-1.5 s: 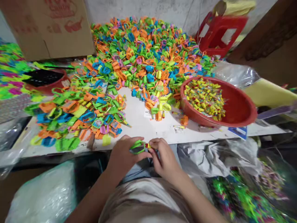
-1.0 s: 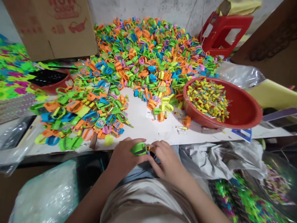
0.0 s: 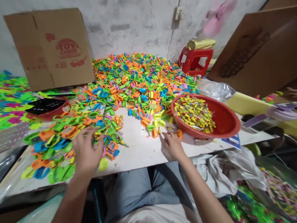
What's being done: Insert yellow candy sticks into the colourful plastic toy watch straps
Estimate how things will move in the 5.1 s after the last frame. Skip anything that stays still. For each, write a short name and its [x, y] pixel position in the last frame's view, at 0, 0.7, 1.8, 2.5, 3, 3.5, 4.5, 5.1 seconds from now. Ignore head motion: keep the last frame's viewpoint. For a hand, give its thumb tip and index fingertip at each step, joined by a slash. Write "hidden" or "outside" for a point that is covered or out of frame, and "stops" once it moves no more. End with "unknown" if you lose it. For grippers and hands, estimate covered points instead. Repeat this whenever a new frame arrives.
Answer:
green toy watch: [150, 128] [148, 127] [142, 160] [140, 167] hidden hidden hidden hidden
yellow candy stick: [167, 146] [162, 148] [157, 157] [148, 167] hidden hidden hidden hidden
orange toy watch: [155, 133] [155, 133] [155, 133] [155, 133] [155, 133] [155, 133] [155, 133] [160, 138]
yellow candy stick: hidden hidden hidden hidden hidden hidden [165, 127] [166, 144]
left hand: [103, 134]/[99, 127] [148, 130]/[146, 130] [149, 164]/[147, 152] [148, 171]/[148, 157] [81, 126]/[69, 116] [144, 145]/[146, 139] [151, 133]/[149, 128] [158, 137]/[161, 133]
right hand: [165, 138]/[162, 133] [163, 144]/[161, 142] [158, 159]/[155, 157] [149, 170]/[152, 175] [160, 150]/[158, 142] [155, 136]/[155, 130] [164, 128]/[162, 126] [164, 144]/[163, 142]

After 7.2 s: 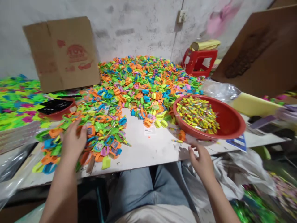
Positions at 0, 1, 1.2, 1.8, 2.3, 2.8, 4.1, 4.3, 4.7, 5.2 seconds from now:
blue toy watch: hidden [132, 110] [133, 111] [155, 145] [152, 155] [148, 157] [72, 126] [73, 124] stops
yellow candy stick: [178, 141] [166, 151] [165, 163] [168, 148] [161, 156] [158, 158] hidden hidden hidden hidden
green toy watch: hidden hidden hidden [139, 121] [139, 121] [139, 121] [139, 121] [139, 121] [139, 119] [142, 129]
left hand: [85, 126]/[82, 120] [141, 113]/[140, 110] [144, 118]/[142, 114] [149, 147]/[154, 141] [149, 152]/[149, 146] [153, 163]/[151, 149] [78, 124]/[73, 119] [100, 131]/[100, 126] [139, 121]/[138, 118] [145, 130]/[142, 124]
right hand: [189, 147]/[188, 145] [165, 153]/[165, 151] [163, 166]/[163, 165] [165, 149]/[163, 146] [159, 157]/[157, 152] [161, 157]/[159, 155] [172, 144]/[172, 140] [169, 143]/[167, 140] [172, 129]/[169, 128] [166, 130]/[165, 129]

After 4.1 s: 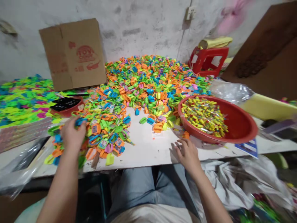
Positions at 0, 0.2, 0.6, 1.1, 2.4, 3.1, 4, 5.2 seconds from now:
green toy watch: [143, 120] [143, 120] [144, 118] [146, 128] [146, 156] [144, 162] hidden hidden
yellow candy stick: hidden hidden hidden [174, 132] [159, 155] [155, 166] hidden hidden
blue toy watch: [150, 121] [150, 121] [150, 121] [150, 121] [150, 121] [150, 121] [150, 121] [140, 150]
left hand: [86, 121]/[82, 116] [106, 128]/[105, 123] [143, 120]/[143, 117] [149, 129]/[146, 124] [152, 161]/[152, 148] [152, 164]/[153, 154] [116, 122]/[113, 117] [146, 152]/[146, 143]
right hand: [177, 145]/[177, 141] [173, 144]/[172, 141] [176, 130]/[173, 129] [171, 131]/[170, 130] [160, 159]/[158, 158] [153, 167]/[155, 171] [180, 133]/[182, 132] [156, 151]/[153, 149]

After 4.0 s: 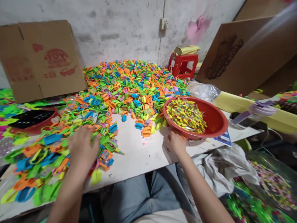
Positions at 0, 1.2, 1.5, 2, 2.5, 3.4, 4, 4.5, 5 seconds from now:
blue toy watch: [139, 126] [129, 161] [133, 166] [135, 168] [136, 168] [71, 140] [65, 137] stops
yellow candy stick: hidden [146, 159] [147, 161] [148, 164] [148, 165] hidden hidden hidden hidden
left hand: [100, 135]/[96, 128] [136, 164]/[135, 153] [140, 169]/[137, 157] [142, 173]/[140, 159] [144, 171]/[140, 159] [79, 136]/[71, 128] [73, 136]/[72, 127] [138, 163]/[140, 155] [139, 168]/[141, 160]
right hand: [168, 136]/[170, 134] [146, 160]/[143, 159] [148, 164]/[145, 160] [148, 167]/[146, 167] [150, 168]/[147, 167] [148, 160]/[149, 149] [172, 148]/[172, 143] [183, 145]/[184, 142] [180, 144]/[179, 139]

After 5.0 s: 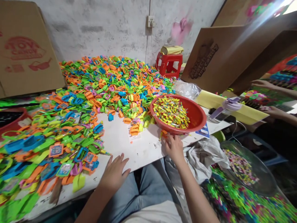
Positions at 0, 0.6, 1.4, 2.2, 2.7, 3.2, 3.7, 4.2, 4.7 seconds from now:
orange toy watch: [164, 133] [162, 133] [145, 147] [122, 170] [119, 174] [122, 179] outside hidden hidden
yellow candy stick: hidden hidden [151, 149] [129, 169] [128, 173] [125, 185] hidden hidden hidden
left hand: [127, 167]/[129, 159] [127, 168]/[129, 159] [136, 157]/[138, 150] [133, 169]/[131, 161] [134, 171]/[127, 161] [132, 172]/[132, 169] outside unknown
right hand: [166, 140]/[165, 136] [159, 141]/[159, 139] [149, 149]/[148, 146] [137, 164]/[135, 163] [137, 170]/[137, 169] [131, 179]/[135, 182] [139, 161]/[139, 152] [146, 153]/[146, 150] [137, 137]/[143, 123]

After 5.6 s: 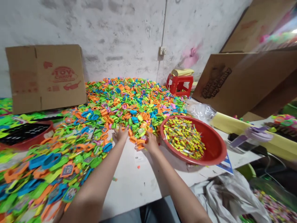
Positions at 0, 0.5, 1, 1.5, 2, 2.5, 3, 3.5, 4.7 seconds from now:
blue toy watch: [127, 134] [130, 133] [133, 146] stops
small white paper label: [139, 158] [139, 158] [139, 158] [139, 158] [139, 163] [144, 194] [177, 180] [227, 167] hidden
yellow candy stick: hidden hidden hidden hidden hidden [150, 166] [152, 167] [151, 171] [165, 184]
left hand: [127, 127]/[123, 125] [134, 133]/[132, 133] [136, 155]/[134, 147] [135, 159]/[136, 159] [136, 170]/[141, 163] [141, 164]/[145, 158] [151, 169]/[151, 166] [152, 173]/[154, 170] [140, 153]/[141, 150]
right hand: [143, 143]/[147, 131] [142, 143]/[144, 130] [145, 138]/[147, 137] [143, 138]/[145, 141] [142, 164]/[140, 158] [148, 203]/[146, 194] [199, 192]/[195, 190] [242, 171]/[240, 169] [166, 185]/[163, 181]

